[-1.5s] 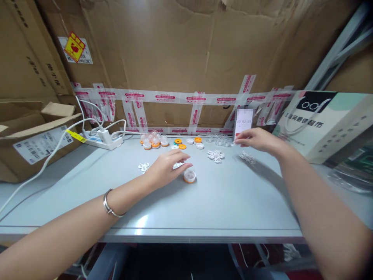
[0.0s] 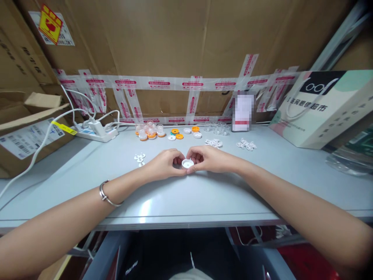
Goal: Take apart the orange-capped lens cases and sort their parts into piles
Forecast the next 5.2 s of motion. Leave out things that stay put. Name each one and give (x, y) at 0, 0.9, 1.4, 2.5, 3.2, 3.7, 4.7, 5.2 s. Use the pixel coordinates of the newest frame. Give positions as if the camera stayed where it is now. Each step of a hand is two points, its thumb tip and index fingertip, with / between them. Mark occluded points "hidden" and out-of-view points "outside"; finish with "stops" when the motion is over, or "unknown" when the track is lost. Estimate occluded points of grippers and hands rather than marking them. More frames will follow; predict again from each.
round white cap liner: (188, 163) (192, 135) stops
left hand: (190, 172)/(185, 166) (187, 173)/(186, 169) (186, 173)/(185, 168) (186, 171)/(181, 171) (179, 153)/(179, 155) (171, 151)/(170, 152) (187, 172)/(184, 166) (185, 175)/(187, 168)
right hand: (188, 174)/(189, 164) (191, 138)/(191, 134) (188, 135)/(190, 135) (186, 176)/(186, 170) (187, 176)/(184, 168) (188, 175)/(184, 167) (189, 167)/(187, 169) (190, 173)/(192, 169)

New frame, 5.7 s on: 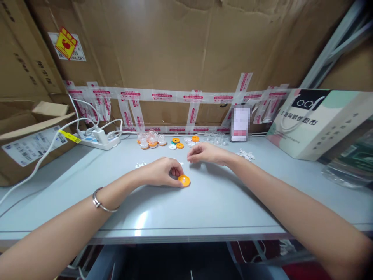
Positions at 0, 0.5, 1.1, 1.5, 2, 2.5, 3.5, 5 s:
orange lens case cap: (184, 180) (184, 181) (185, 180) (184, 179) (183, 178) (183, 179) (183, 143) (180, 146)
white stemmed disc: hidden hidden hidden hidden (184, 178) (184, 179) (181, 177) (133, 162)
small white gear: (189, 159) (180, 161) hidden hidden hidden hidden hidden hidden
left hand: (185, 185)/(184, 179) (184, 184)/(184, 179) (184, 178)/(185, 180) (184, 175)/(179, 179) (170, 159)/(170, 161) (118, 155)/(119, 154) (168, 167)/(170, 170) (130, 160)/(132, 160)
right hand: (189, 163)/(188, 163) (179, 160)/(180, 160) (187, 187)/(185, 178) (191, 182)/(192, 179) (187, 183)/(186, 178) (186, 184)/(184, 177) (183, 146)/(185, 142) (192, 155)/(190, 155)

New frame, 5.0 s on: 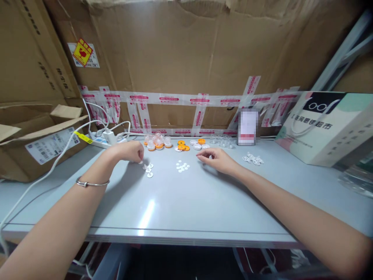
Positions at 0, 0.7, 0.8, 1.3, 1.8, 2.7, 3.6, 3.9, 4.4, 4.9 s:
clear lens case cup: (151, 143) (151, 142) (151, 142) (175, 154) (199, 178) (204, 181) (215, 136) hidden hidden hidden
orange cap with white liner: (151, 148) (151, 148) (151, 148) (151, 148) (151, 148) (160, 145) (205, 185) stops
white lens basket holder: hidden hidden hidden hidden (152, 144) (159, 141) (205, 179) stops
white lens basket lid: hidden hidden hidden hidden hidden hidden hidden hidden (204, 172) (217, 145)
left hand: (139, 161)/(140, 161) (155, 145)/(153, 141) (155, 146)/(154, 141) (181, 160)/(182, 148) (204, 192)/(201, 176) (164, 152)/(158, 149) (205, 193)/(206, 184) (204, 193)/(203, 184) (209, 196)/(205, 182) (206, 193)/(203, 182)
right hand: (199, 157)/(197, 158) (199, 157)/(196, 158) (199, 157)/(196, 158) (204, 151)/(202, 152) (205, 172)/(202, 173) (208, 190)/(203, 182) (213, 140)/(212, 136) (215, 172)/(202, 165) (211, 178)/(198, 170) (216, 143)/(217, 138)

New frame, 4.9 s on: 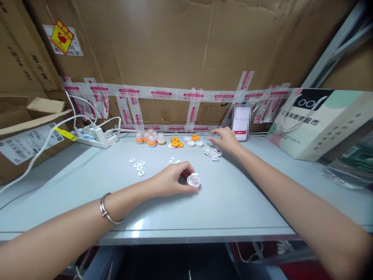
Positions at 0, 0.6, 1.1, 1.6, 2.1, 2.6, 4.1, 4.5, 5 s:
orange lens case cap: (180, 145) (180, 145) (180, 145) (180, 145) (180, 145) (180, 145) hidden (168, 135) (168, 137)
orange cap with white liner: (194, 181) (193, 181) (189, 180) (190, 180) (189, 168) (189, 160) (189, 161) (187, 162) (182, 162)
white lens basket holder: (195, 177) (194, 177) (190, 175) (192, 172) (191, 161) (191, 153) (191, 153) (189, 155) (184, 157)
white lens basket lid: (210, 141) (207, 148) stops
left hand: (197, 191)/(195, 179) (196, 190)/(195, 179) (193, 187)/(190, 179) (173, 155)/(175, 151) (181, 160)/(190, 155) (170, 132)/(172, 128) (172, 138)/(176, 137) (170, 130)/(173, 128) (185, 169)/(184, 163)
right hand: (209, 139)/(210, 134) (212, 136)/(212, 132) (190, 184)/(191, 179) (192, 179)/(195, 178) (191, 168)/(193, 169) (194, 163)/(193, 165) (194, 163)/(192, 165) (193, 164)/(190, 166) (182, 163)/(184, 166)

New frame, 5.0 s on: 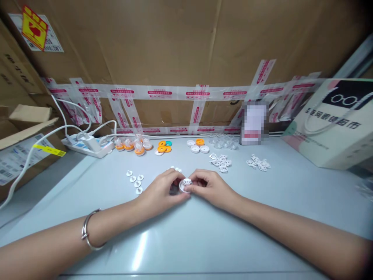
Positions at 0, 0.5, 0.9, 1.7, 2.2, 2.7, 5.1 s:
white lens basket holder: (187, 182) (187, 177) (189, 174) (190, 168) (186, 171) (186, 172) (180, 171)
left hand: (189, 194)/(188, 185) (189, 189)/(188, 184) (190, 187)/(190, 183) (190, 177)/(190, 168) (184, 174)/(189, 168) (186, 176)/(187, 171) (182, 174)/(185, 173)
right hand: (185, 187)/(188, 188) (184, 183)/(185, 181) (189, 175)/(187, 177) (188, 172)/(193, 168) (187, 170)/(192, 172) (188, 168)/(192, 170) unknown

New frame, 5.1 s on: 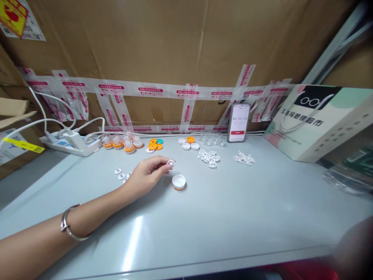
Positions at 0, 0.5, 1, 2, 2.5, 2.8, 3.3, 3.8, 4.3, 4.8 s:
white lens basket holder: (171, 163) (170, 163) (166, 149) (183, 157) (182, 162) (181, 163) (180, 164) (179, 161) (180, 168) (181, 168)
left hand: (172, 165)/(175, 166) (171, 166)/(174, 166) (166, 151)/(170, 150) (171, 168)/(184, 157) (170, 169)/(183, 160) (169, 171)/(183, 162) (175, 168)/(180, 162) (177, 168)/(184, 162) (174, 174)/(181, 168) (173, 175)/(180, 166)

